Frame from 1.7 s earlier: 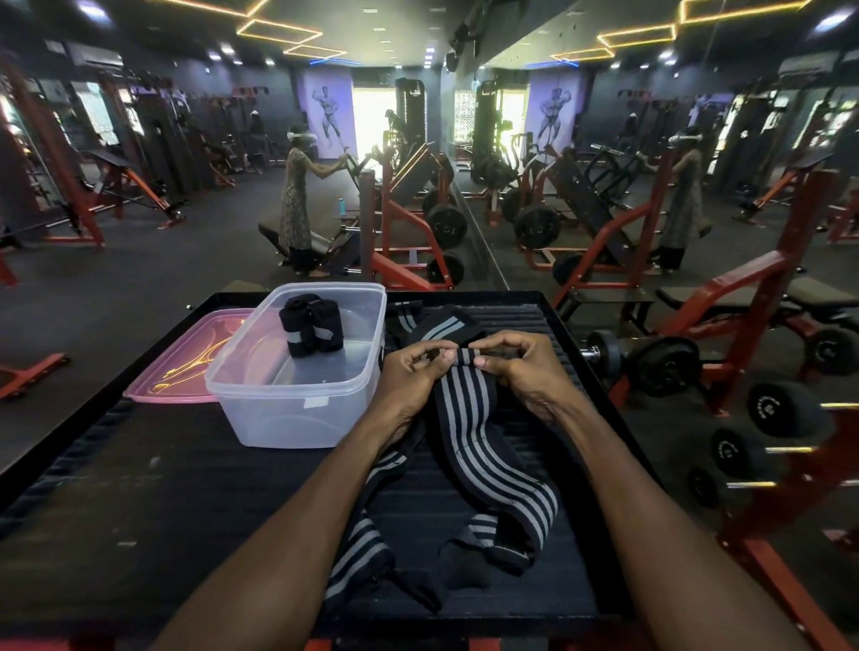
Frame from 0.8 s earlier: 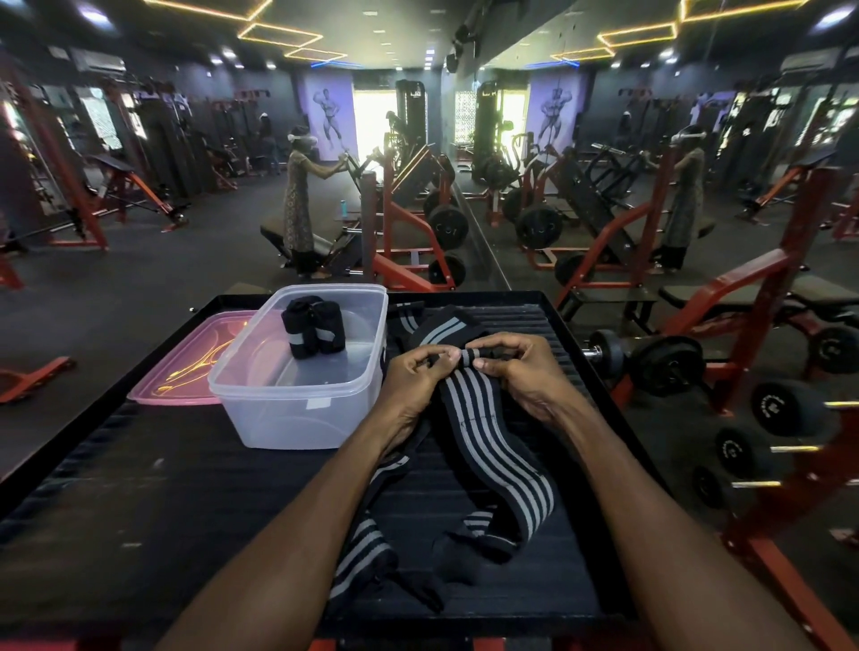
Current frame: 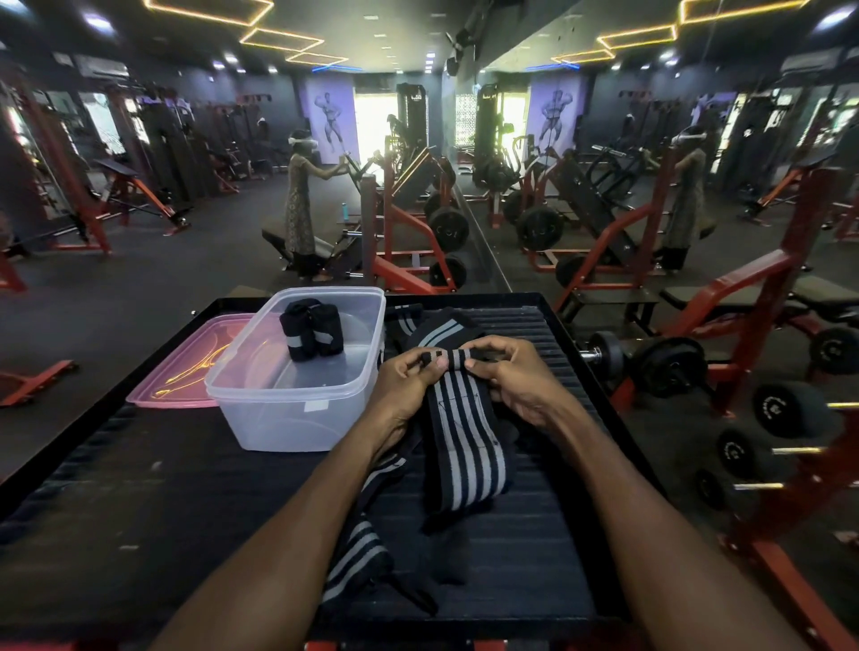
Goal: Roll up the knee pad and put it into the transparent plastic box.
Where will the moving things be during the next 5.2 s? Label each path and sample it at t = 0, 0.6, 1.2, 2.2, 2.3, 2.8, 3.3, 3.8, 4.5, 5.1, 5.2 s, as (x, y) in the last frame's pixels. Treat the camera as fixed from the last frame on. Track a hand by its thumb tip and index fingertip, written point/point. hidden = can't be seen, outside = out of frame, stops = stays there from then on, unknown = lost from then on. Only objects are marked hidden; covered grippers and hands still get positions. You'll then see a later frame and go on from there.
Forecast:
right hand: (465, 367)/(458, 354) (457, 365)/(453, 356) (465, 370)/(461, 351) (479, 354)/(466, 347) (477, 355)/(467, 349) (476, 354)/(468, 350) (464, 365)/(463, 354) (469, 365)/(467, 357) (469, 365)/(465, 354) (466, 378)/(471, 364) (463, 374)/(469, 363)

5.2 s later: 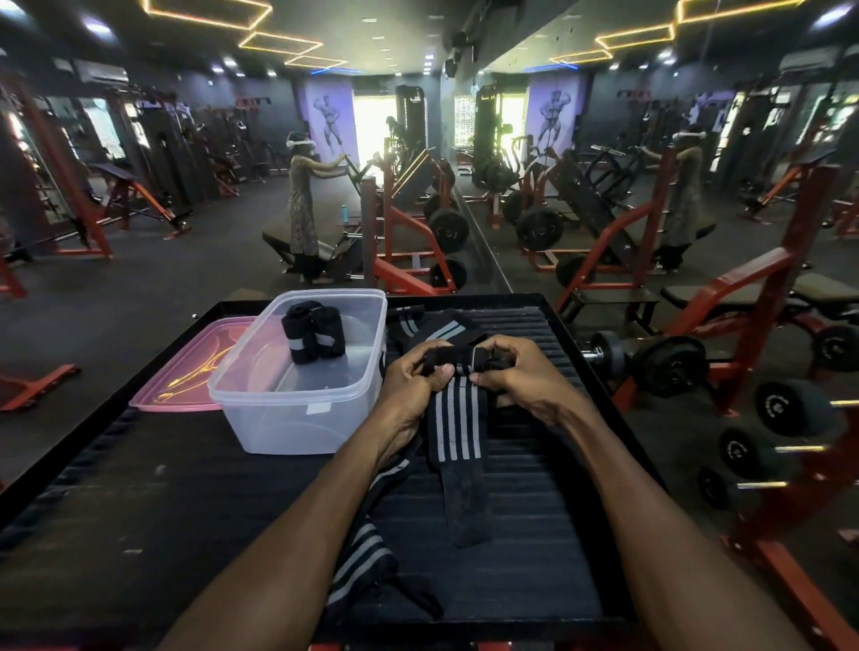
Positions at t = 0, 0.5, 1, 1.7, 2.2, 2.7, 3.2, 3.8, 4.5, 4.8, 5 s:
black knee wrap with grey stripes: (459, 419) (465, 411) (467, 406) (461, 403) (455, 390) (452, 359) (460, 353) (460, 360) (450, 356) (459, 358) (464, 365)
left hand: (451, 375)/(455, 350) (460, 374)/(461, 358) (459, 360)/(460, 348) (454, 356)/(459, 353) (449, 355)/(450, 349) (447, 362)/(448, 342) (447, 350)/(452, 347) (447, 354)/(450, 345) (447, 364)/(448, 345) (455, 363)/(450, 346) (455, 362)/(449, 356)
right hand: (465, 375)/(471, 364) (476, 357)/(468, 349) (478, 345)/(473, 349) (469, 357)/(467, 346) (470, 361)/(463, 345) (477, 348)/(469, 347) (471, 361)/(464, 338) (471, 363)/(463, 338) (466, 359)/(459, 344) (466, 370)/(464, 347) (467, 387)/(458, 349)

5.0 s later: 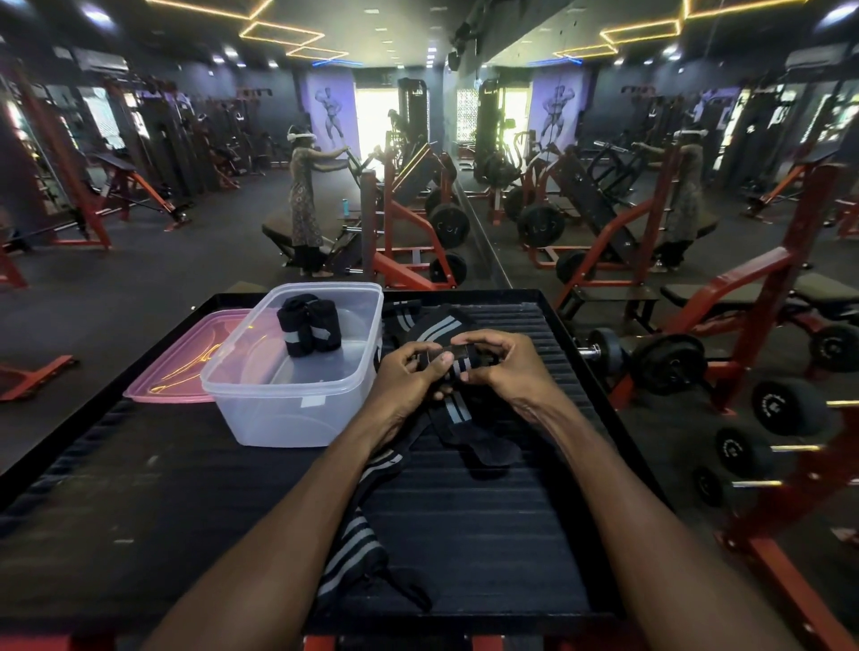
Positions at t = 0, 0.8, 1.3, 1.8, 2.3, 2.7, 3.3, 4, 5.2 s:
black knee wrap with grey stripes: (458, 360) (458, 358) (477, 360) (518, 384) (521, 402) hidden hidden hidden hidden
black knee wrap with grey stripes: (357, 528) (357, 528) (357, 528) (349, 520) (353, 506) (393, 436) (422, 405) (444, 374) (404, 427)
left hand: (450, 357)/(444, 351) (451, 374)/(454, 345) (443, 381)/(441, 366) (403, 473)/(391, 444) (388, 380)/(381, 375) (406, 331)/(417, 322) (437, 374)/(435, 383) (411, 304)/(431, 298) (404, 311)/(417, 317)
right hand: (461, 382)/(453, 344) (458, 376)/(456, 362) (477, 380)/(484, 361) (508, 397)/(532, 374) (471, 348)/(479, 338) (421, 367)/(417, 354) (489, 315)/(484, 319) (457, 334)/(445, 333) (429, 391)/(410, 412)

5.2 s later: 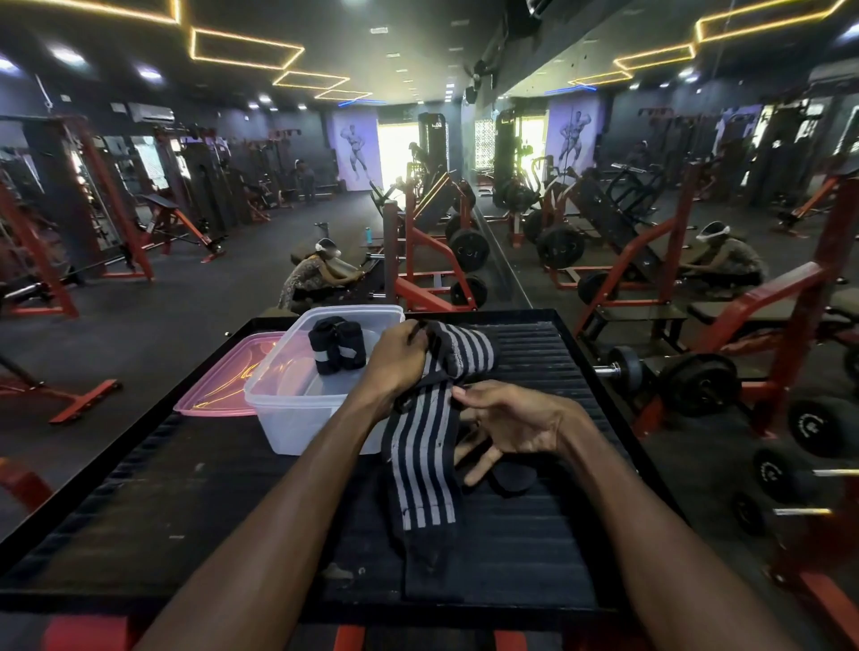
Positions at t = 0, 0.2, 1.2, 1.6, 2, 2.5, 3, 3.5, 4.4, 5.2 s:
black knee wrap with grey stripes: (424, 436) (431, 428) (471, 454) (470, 454) (467, 453) (466, 456) (470, 453) (464, 449) stops
left hand: (423, 330)/(435, 335) (437, 357)/(447, 359) (462, 371)/(466, 369) (460, 371)/(461, 362) (457, 374)/(457, 365) (459, 374)/(458, 369) (461, 374)/(461, 365) (461, 376)/(461, 361) (458, 371)/(458, 366) (454, 364)/(454, 370)
right hand: (446, 402)/(429, 421) (453, 381)/(459, 360) (474, 367)/(474, 370) stops

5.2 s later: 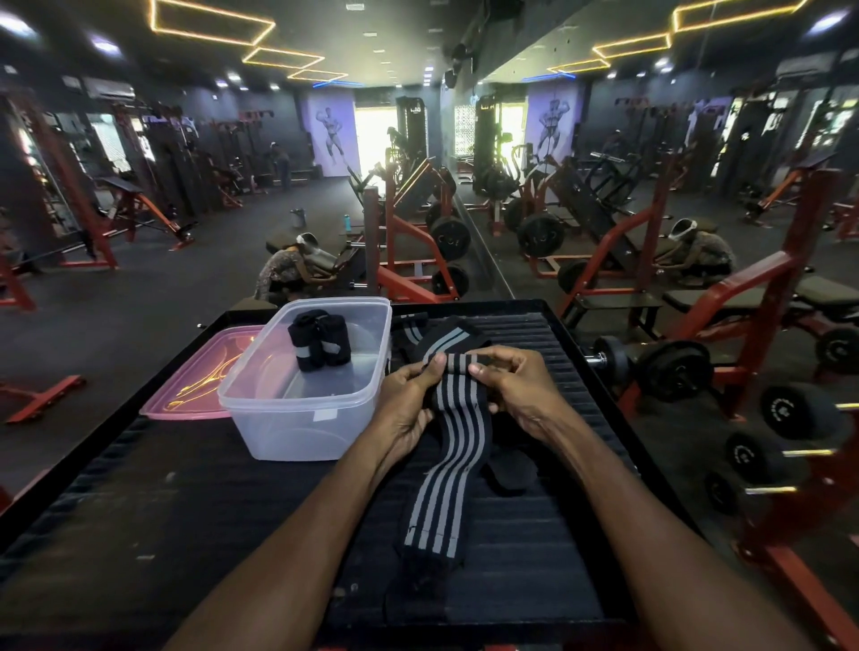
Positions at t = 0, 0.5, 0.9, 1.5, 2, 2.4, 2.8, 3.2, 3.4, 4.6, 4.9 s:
black knee wrap with grey stripes: (456, 454) (450, 453) (448, 449) (450, 434) (448, 423) (446, 418) (451, 414) (447, 400) (447, 400) (446, 376) (448, 372)
right hand: (469, 368)/(463, 363) (463, 371)/(457, 361) (461, 376)/(456, 369) (464, 373)/(456, 364) (459, 377)/(458, 367) (461, 375)/(453, 365) (464, 373)/(465, 358) (462, 378)/(458, 358) (470, 381)/(459, 357) (463, 384)/(456, 354) (461, 370)/(458, 348)

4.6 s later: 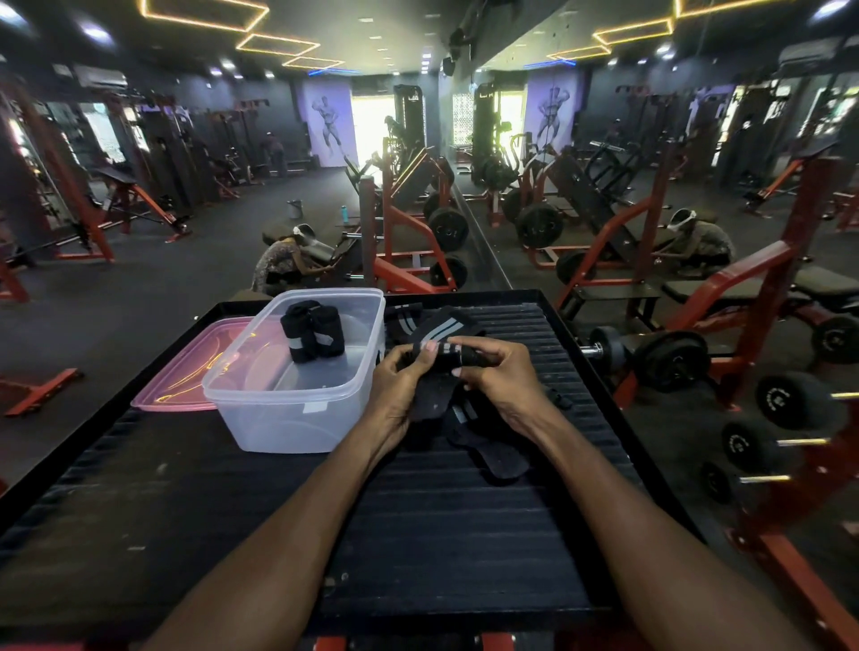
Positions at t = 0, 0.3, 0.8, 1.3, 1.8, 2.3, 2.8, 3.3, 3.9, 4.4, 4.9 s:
black knee wrap with grey stripes: (557, 399) (557, 399) (557, 399) (557, 399) (557, 399) (557, 399) (557, 399) (557, 399) (511, 383) (502, 344) (349, 289)
black knee wrap with grey stripes: (439, 366) (441, 362) (441, 360) (441, 359) (446, 362) (441, 362) (450, 364) (453, 359) (432, 365) (434, 331) (294, 285)
left hand: (438, 344)/(436, 351) (439, 360)/(433, 350) (440, 366)/(433, 353) (437, 353)/(431, 355) (439, 354)/(429, 350) (442, 369)/(436, 349) (452, 364)/(448, 362) (453, 364)/(446, 352) (446, 371)/(435, 354) (447, 338)/(425, 315) (303, 289)/(290, 262)
right hand: (456, 374)/(449, 344) (454, 360)/(451, 338) (456, 348)/(452, 346) (448, 359)/(446, 354) (458, 386)/(451, 366) (456, 367)/(447, 368) (453, 374)/(453, 360) (455, 379)/(456, 369) (492, 404)/(508, 380) (505, 315)/(498, 323) (362, 303)/(377, 283)

